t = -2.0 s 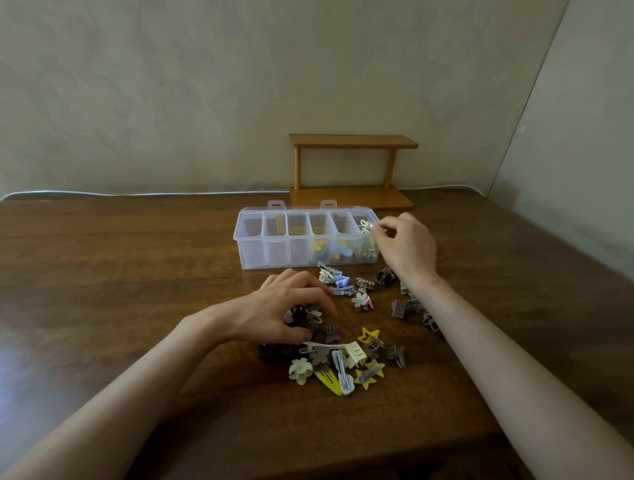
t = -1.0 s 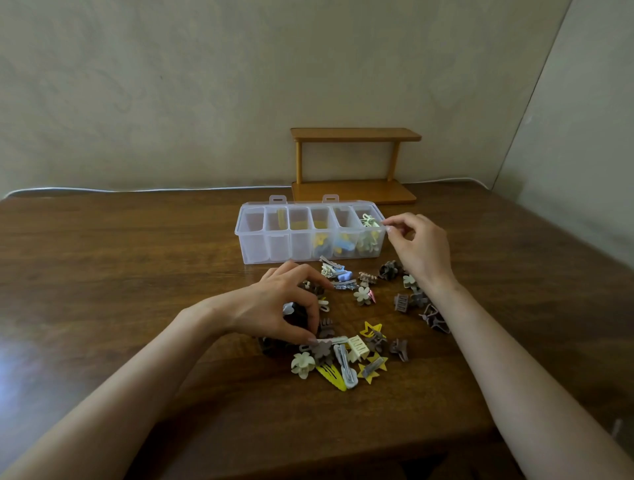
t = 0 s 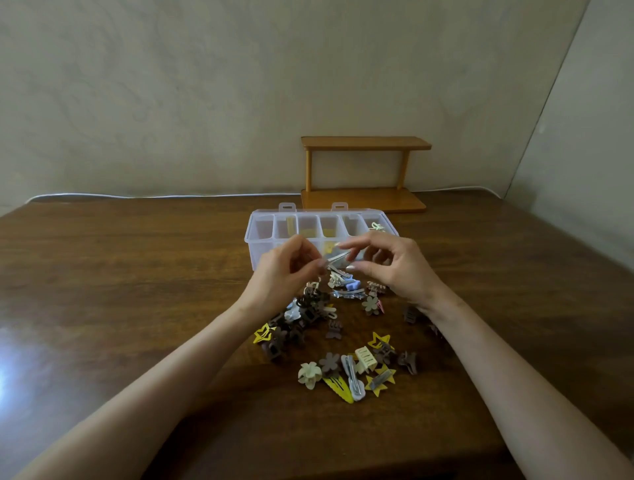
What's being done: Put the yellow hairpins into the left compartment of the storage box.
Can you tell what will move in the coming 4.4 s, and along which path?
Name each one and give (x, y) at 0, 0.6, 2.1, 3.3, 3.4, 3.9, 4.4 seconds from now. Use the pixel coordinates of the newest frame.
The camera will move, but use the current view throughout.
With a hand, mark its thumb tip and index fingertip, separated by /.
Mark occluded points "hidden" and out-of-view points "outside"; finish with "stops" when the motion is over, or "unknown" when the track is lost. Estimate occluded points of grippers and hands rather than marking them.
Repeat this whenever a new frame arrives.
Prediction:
long white hair clip: (338, 257) (394, 221) (384, 233) hidden hidden hidden hidden
slim cream hair clip: hidden hidden hidden (332, 303) (334, 302) (341, 270) (392, 226)
left hand: (325, 261)/(320, 261) (290, 250)/(291, 239) (278, 258)/(270, 233) (320, 332)/(318, 279) (317, 326)/(315, 280) (316, 278)/(309, 270) (311, 276)/(309, 268)
right hand: (349, 266)/(340, 247) (406, 221)/(412, 225) (391, 231)/(390, 236) (337, 294)/(341, 291) (341, 295)/(347, 289) (352, 276)/(357, 272) (404, 224)/(404, 222)

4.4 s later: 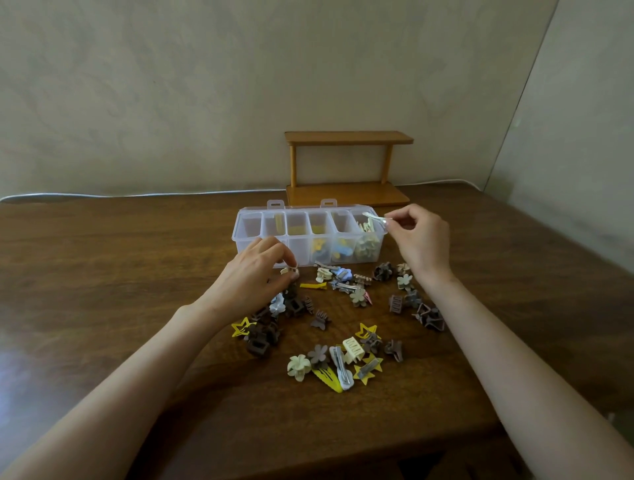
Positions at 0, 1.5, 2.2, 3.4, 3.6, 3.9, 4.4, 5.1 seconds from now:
cream rectangular claw clip: (353, 349) (353, 349) (354, 337) (359, 312) stops
brown flower claw clip: (318, 354) (318, 354) (316, 323) (310, 326) stops
blue bone-shaped hair clip: hidden hidden hidden (266, 297) (263, 297) (266, 303) (272, 313) (272, 313)
left hand: (298, 271)/(296, 263) (315, 289)/(314, 286) (315, 330)/(324, 312) (259, 301)/(252, 287) (269, 312)/(264, 288) (280, 309)/(275, 294) (267, 290)/(284, 275) (245, 289)/(275, 285)
right hand: (388, 217)/(388, 215) (363, 256)/(356, 250) (354, 350)/(348, 328) (344, 321)/(346, 310) (355, 283)/(354, 280) (367, 267)/(357, 266) (323, 282)/(309, 276) (316, 285)/(317, 275)

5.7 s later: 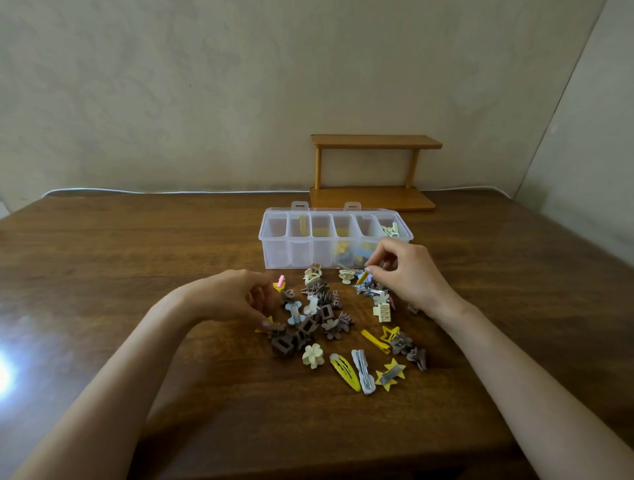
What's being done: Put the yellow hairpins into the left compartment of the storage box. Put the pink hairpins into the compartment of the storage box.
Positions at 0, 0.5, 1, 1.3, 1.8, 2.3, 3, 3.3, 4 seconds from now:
yellow bar hair clip: (363, 278) (375, 245) hidden hidden hidden hidden hidden hidden hidden
yellow star snap clip: (266, 324) (279, 292) (298, 284) (331, 265) (381, 213) hidden hidden hidden hidden
pale blue decorated hair clip: (366, 278) (366, 278) (366, 278) (366, 278) (366, 278) (366, 278) (366, 278) (365, 283) (352, 268)
left hand: (271, 327)/(274, 310) (282, 280)/(275, 277) (296, 273)/(304, 266) (330, 254)/(320, 245) (325, 250)/(325, 246) (314, 256)/(319, 247) (330, 272)/(328, 262) (344, 279)/(351, 270) (344, 261)/(340, 261)
right hand: (368, 267)/(369, 268) (384, 236)/(378, 232) (356, 210)/(349, 203) (334, 253)/(334, 254) (385, 216)/(389, 222) (380, 228)/(380, 230) (360, 280)/(365, 275) (365, 282)/(350, 276) (354, 275)/(359, 262)

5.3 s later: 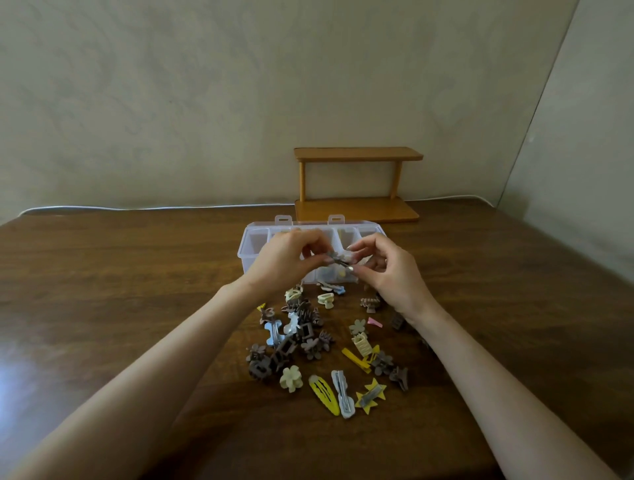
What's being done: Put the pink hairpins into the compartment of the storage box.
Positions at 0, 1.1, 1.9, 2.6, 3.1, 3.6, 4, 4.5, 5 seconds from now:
blue bone-shaped hair clip: (274, 333) (274, 333) (274, 333) (274, 333) (274, 333) (274, 333) (277, 328) (270, 324) (272, 301)
white bone-shaped hair clip: (291, 324) (291, 324) (291, 324) (291, 324) (291, 324) (291, 324) (291, 324) (291, 324) (313, 316)
pale blue decorated hair clip: (341, 260) (324, 249) hidden hidden hidden hidden hidden hidden hidden
small blue and white hair clip: (333, 288) (342, 295) (342, 251) (321, 247) stops
left hand: (329, 258)/(330, 255) (298, 234)/(319, 235) (277, 255)/(282, 252) (276, 269)/(277, 266) (270, 290)/(268, 285) (284, 318)/(285, 301) (284, 316)/(281, 297) (286, 318)/(285, 312) (285, 287)/(279, 289)
right hand: (350, 267)/(351, 252) (339, 289)/(339, 284) (354, 254)/(352, 253) (348, 234)/(347, 239) (342, 263)/(340, 268) (305, 316)/(294, 308) (317, 299)/(309, 293) (313, 304)/(291, 304) (311, 315)/(312, 305)

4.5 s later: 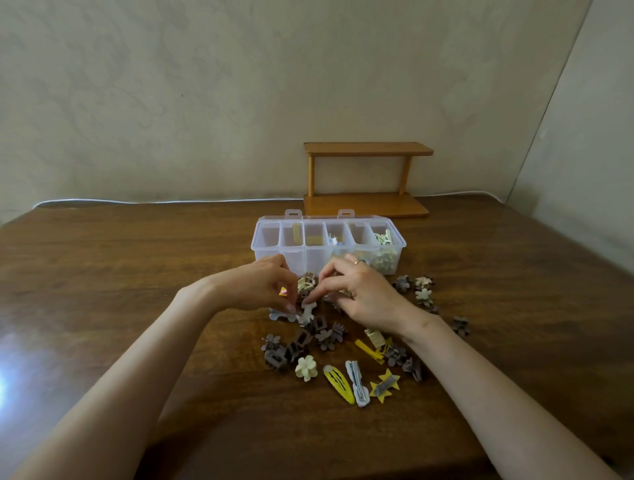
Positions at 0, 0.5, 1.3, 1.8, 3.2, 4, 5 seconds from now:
yellow bar hair clip: (369, 350) (369, 350) (369, 350) (369, 350) (369, 350) (369, 350) (347, 281)
small pink hair clip: (386, 315) (386, 315) (386, 315) (386, 315) (386, 315) (383, 315) (345, 247)
blue bone-shaped hair clip: (283, 315) (285, 293) (338, 233) hidden hidden hidden hidden
white bone-shaped hair clip: (306, 314) (326, 308) (364, 254) (376, 248) (337, 240) hidden hidden
left hand: (299, 310)/(298, 303) (298, 279)/(292, 281) (337, 217)/(336, 217) (332, 230)/(345, 236) (284, 253)/(295, 251) (346, 295)/(340, 288) (335, 283)/(329, 280)
right hand: (325, 296)/(304, 296) (323, 307)/(325, 297) (361, 259)/(358, 249) (367, 251)/(368, 233) (347, 224)/(342, 230) (372, 312)/(375, 306) (354, 220)/(348, 219)

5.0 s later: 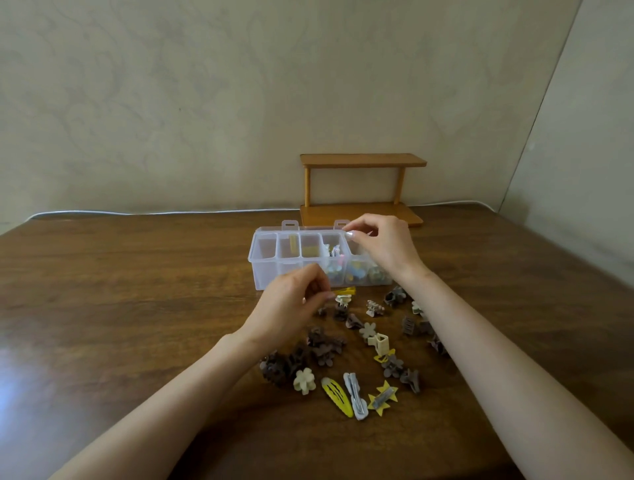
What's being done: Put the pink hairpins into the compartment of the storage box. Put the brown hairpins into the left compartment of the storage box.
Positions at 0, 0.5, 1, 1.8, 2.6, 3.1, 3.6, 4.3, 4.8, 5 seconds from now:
yellow star snap clip: (384, 355) (384, 355) (384, 355) (384, 355) (384, 355) (392, 354) (368, 294) (378, 249) hidden hidden
cream rectangular claw clip: (381, 343) (381, 343) (381, 343) (381, 343) (374, 335) (369, 330) (364, 324) stops
yellow bar hair clip: (344, 292) (327, 279) (333, 228) hidden hidden hidden hidden hidden hidden hidden
left hand: (333, 294)/(326, 292) (314, 278)/(315, 276) (321, 214)/(324, 215) (331, 228)/(328, 228) (373, 335)/(374, 320) (390, 351)/(400, 339) (361, 292)/(359, 288) (343, 313)/(333, 308) (339, 392)/(339, 369) (344, 401)/(350, 374)
right hand: (350, 231)/(344, 230) (383, 257)/(374, 255) (372, 269)/(367, 266) (366, 278)/(360, 274) (366, 278)/(362, 279) (368, 276)/(365, 276) (366, 267)/(360, 275) (380, 245)/(379, 236) (379, 239)/(370, 237) (383, 254)/(374, 252)

